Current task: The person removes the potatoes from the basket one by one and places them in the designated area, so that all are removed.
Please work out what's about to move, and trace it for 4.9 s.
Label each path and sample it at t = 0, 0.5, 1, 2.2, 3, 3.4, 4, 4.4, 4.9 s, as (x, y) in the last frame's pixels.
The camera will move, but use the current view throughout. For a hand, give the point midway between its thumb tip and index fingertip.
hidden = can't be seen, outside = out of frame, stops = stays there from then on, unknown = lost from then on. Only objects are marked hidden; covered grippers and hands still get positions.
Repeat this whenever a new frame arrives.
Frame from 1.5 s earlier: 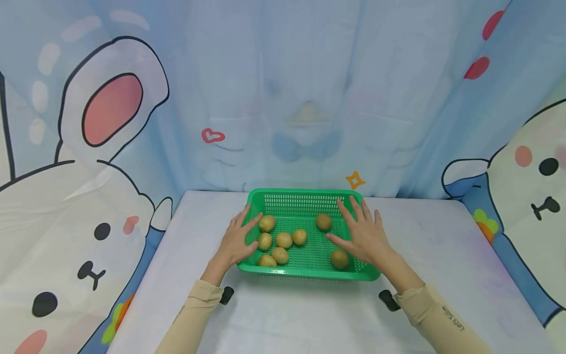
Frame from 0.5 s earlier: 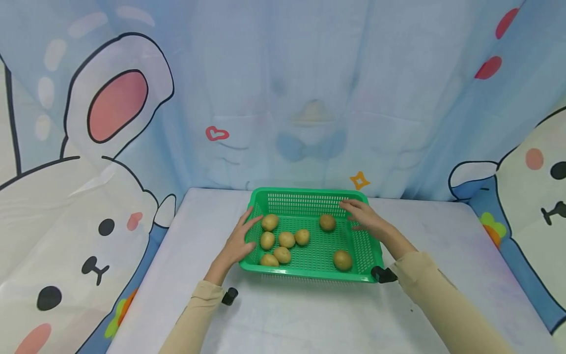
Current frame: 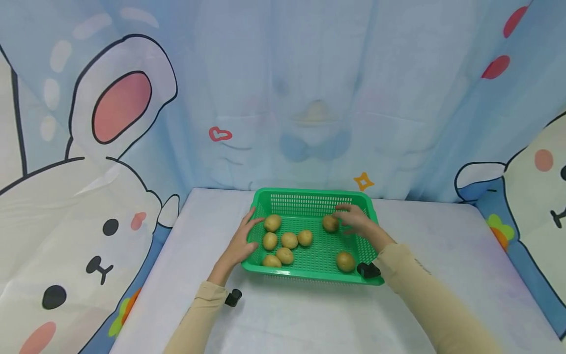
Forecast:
potato: (330, 223) (330, 223) (329, 223) (389, 206) (399, 232) stops
right hand: (349, 210) (345, 216) (345, 216) (405, 201) (416, 228) (417, 226) (411, 205) (380, 204) (354, 226)

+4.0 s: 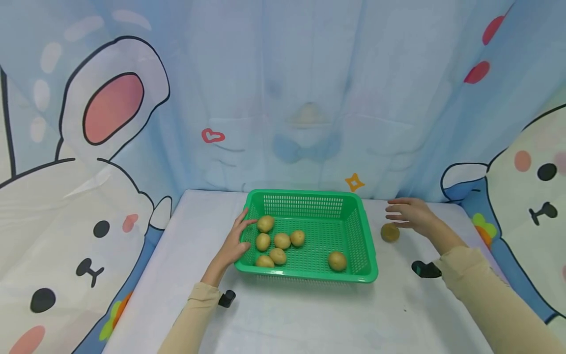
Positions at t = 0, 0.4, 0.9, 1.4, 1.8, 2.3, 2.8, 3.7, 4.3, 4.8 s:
potato: (337, 261) (337, 261) (337, 261) (337, 262) (337, 261) (337, 245) (355, 225) (397, 243) (396, 253) (394, 253)
right hand: (400, 204) (370, 204) (345, 226) (344, 245) (343, 245) (344, 229) (364, 208) (408, 229) (408, 239) (410, 236)

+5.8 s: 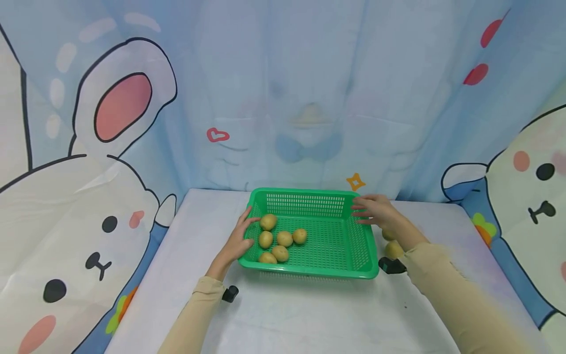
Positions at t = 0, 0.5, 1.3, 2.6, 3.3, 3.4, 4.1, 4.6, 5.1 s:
potato: (300, 236) (300, 236) (300, 236) (326, 219) (385, 211) (393, 214) (410, 231) (412, 240) (416, 241)
right hand: (367, 199) (336, 210) (318, 226) (342, 210) (400, 206) (408, 210) (425, 225) (429, 232) (431, 232)

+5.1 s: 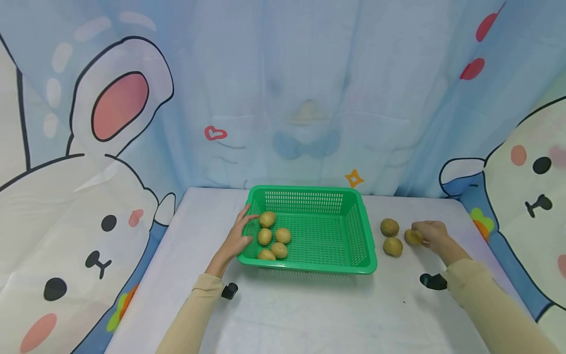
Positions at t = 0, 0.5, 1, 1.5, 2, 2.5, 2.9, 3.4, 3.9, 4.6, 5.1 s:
potato: (283, 236) (283, 236) (283, 236) (283, 236) (283, 236) (283, 236) (286, 232) (306, 219) (344, 209) (401, 231) (409, 252)
right hand: (429, 227) (416, 203) (361, 189) (313, 210) (297, 223) (299, 227) (302, 223) (321, 212) (359, 203) (415, 224) (422, 243)

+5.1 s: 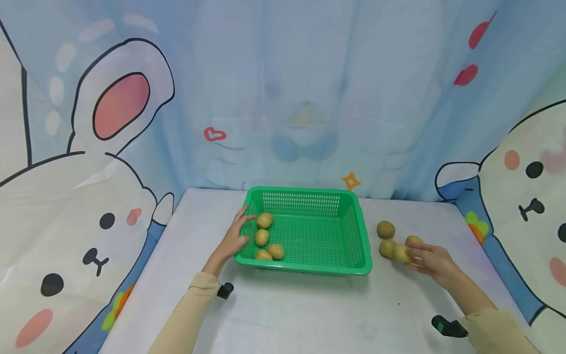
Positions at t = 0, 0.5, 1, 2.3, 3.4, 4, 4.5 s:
potato: (403, 254) (407, 262) (405, 266) stops
right hand: (416, 245) (421, 252) (421, 253) (323, 210) (291, 229) (290, 238) (288, 238)

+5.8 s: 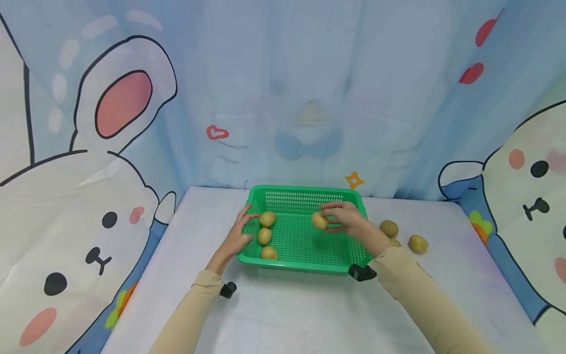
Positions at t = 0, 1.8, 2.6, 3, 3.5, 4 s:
potato: (320, 220) hidden (430, 267) stops

